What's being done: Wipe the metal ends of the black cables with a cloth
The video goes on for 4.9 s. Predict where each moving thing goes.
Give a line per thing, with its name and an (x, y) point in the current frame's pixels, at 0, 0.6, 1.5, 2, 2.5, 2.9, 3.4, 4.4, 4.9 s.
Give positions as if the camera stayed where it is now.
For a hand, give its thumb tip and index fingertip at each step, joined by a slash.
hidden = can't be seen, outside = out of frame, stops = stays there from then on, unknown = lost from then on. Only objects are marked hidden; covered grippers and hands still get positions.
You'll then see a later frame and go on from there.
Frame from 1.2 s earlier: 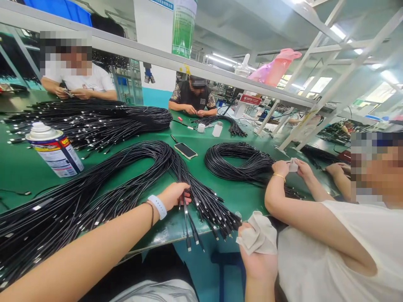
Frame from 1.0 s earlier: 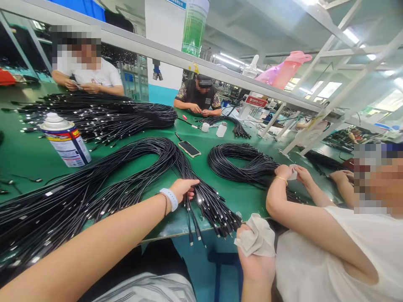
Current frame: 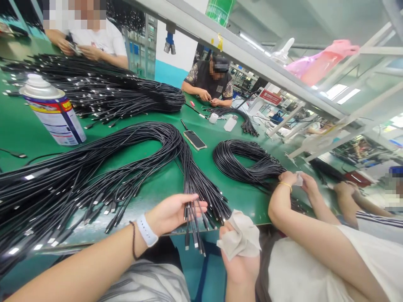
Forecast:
white wiping cloth: (240, 236) (236, 232) (231, 233) (221, 222) (209, 213) (202, 208) (188, 203) (184, 195) (186, 202)
bunch of black cables: (189, 180) (181, 179) (184, 169) (186, 172) (184, 164) (181, 163) (180, 163) (177, 161) (176, 163)
left hand: (198, 197)/(201, 199) (185, 221)/(186, 230) (186, 181)/(176, 191) (188, 186)/(191, 187) (188, 183)/(188, 181) (191, 188)/(187, 184) (190, 189)/(187, 185) (186, 182)/(182, 182) (186, 183)/(182, 183)
right hand: (250, 223)/(249, 230) (246, 219)/(244, 222) (239, 221)/(240, 226) (227, 210)/(226, 209) unknown

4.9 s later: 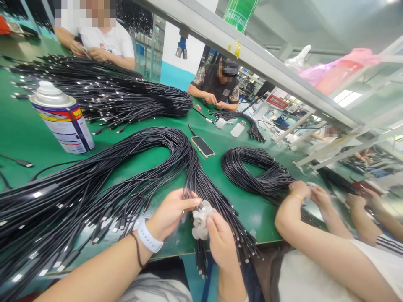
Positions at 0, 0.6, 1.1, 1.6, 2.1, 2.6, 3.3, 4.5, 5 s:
white wiping cloth: (201, 221) (199, 204) (197, 204) (198, 218) (194, 214) (200, 230) (198, 223) (202, 222) (212, 231)
bunch of black cables: (191, 176) (199, 169) (192, 171) (189, 172) (187, 173) stops
left hand: (202, 200)/(197, 198) (205, 198)/(198, 196) (200, 194)/(196, 194) (199, 195)/(196, 195) (197, 196)/(194, 196) (199, 195)/(196, 195) (197, 193)/(192, 197) (197, 195)/(190, 198) (195, 197)/(192, 200)
right hand: (208, 216)/(200, 220) (207, 203)/(201, 211) (207, 197)/(197, 203) (204, 215)/(196, 217) (204, 198)/(197, 204) (209, 219)/(206, 235) (206, 214)/(203, 228) (210, 209)/(206, 212) (223, 219)/(214, 219)

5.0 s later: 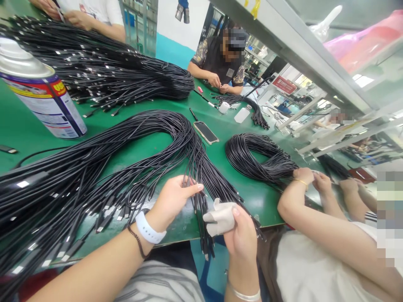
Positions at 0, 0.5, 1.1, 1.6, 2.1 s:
white wiping cloth: (220, 218) (189, 232) (204, 220) (170, 197) (182, 200)
bunch of black cables: (192, 162) (185, 158) (190, 159) (175, 152) (180, 163)
left hand: (202, 184)/(198, 187) (174, 175)/(166, 183) (187, 180)/(192, 179) (176, 170)/(178, 173) (183, 176)/(182, 180)
right hand: (233, 206)/(222, 206) (202, 215)/(192, 222) (214, 203)/(207, 203) (181, 176)/(176, 176) (193, 184)/(188, 185)

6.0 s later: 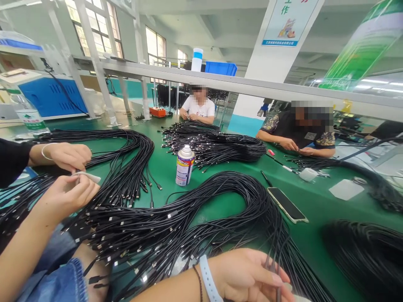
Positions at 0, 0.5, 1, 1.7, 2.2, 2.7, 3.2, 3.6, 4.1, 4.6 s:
white wiping cloth: hidden hidden outside (307, 279) (282, 244) outside outside outside outside outside
bunch of black cables: (275, 239) (276, 236) (279, 241) (273, 234) (268, 227) (276, 234) stops
left hand: (283, 287)/(286, 281) (280, 278)/(284, 278) (287, 288)/(284, 286) (281, 266)/(282, 275) (291, 269)/(286, 279) (292, 277)/(286, 278) (295, 281)/(288, 276) (294, 279)/(286, 276) (289, 270)/(283, 267) (287, 274)/(285, 276)

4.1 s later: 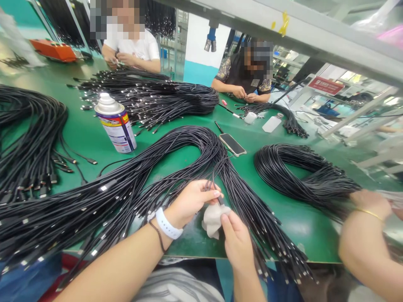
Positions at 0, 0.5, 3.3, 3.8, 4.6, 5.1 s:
white wiping cloth: (214, 219) (210, 221) hidden (217, 231) (215, 220) (232, 234)
left hand: (224, 193)/(221, 192) (223, 195)/(222, 197) (221, 194)/(218, 195) (221, 189)/(217, 190) (221, 192)/(220, 193) (214, 194)/(215, 192)
right hand: (221, 211)/(212, 205) (215, 210)/(216, 227) unknown

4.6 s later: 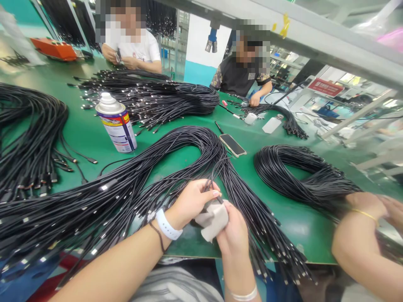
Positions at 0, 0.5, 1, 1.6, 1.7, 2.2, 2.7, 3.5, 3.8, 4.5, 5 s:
white wiping cloth: (213, 221) (230, 234) (218, 213) (199, 184) (196, 174) (201, 197) (226, 216) (210, 213) (211, 212) (209, 207) (205, 205)
bunch of black cables: (214, 169) (212, 171) (209, 168) (211, 162) (211, 157) (211, 164) (219, 170) (216, 171) (215, 170) (215, 167) (210, 166)
left hand: (220, 193)/(219, 193) (213, 194)/(213, 192) (205, 182)/(211, 188) (195, 173)/(201, 173) (192, 171)/(198, 170) (198, 175)/(202, 175) (216, 188)/(220, 187) (222, 198)/(221, 196) (222, 199)/(221, 198) (219, 190)/(218, 189) (216, 188)/(216, 190)
right hand: (222, 200)/(215, 201) (237, 218)/(231, 217) (230, 202)/(224, 206) (201, 170)/(195, 173) (199, 167)/(193, 170) (213, 186)/(207, 190) (233, 210)/(222, 211) (216, 210)/(208, 200) (215, 201)/(205, 201) (215, 196)/(206, 199) (213, 196)/(211, 209)

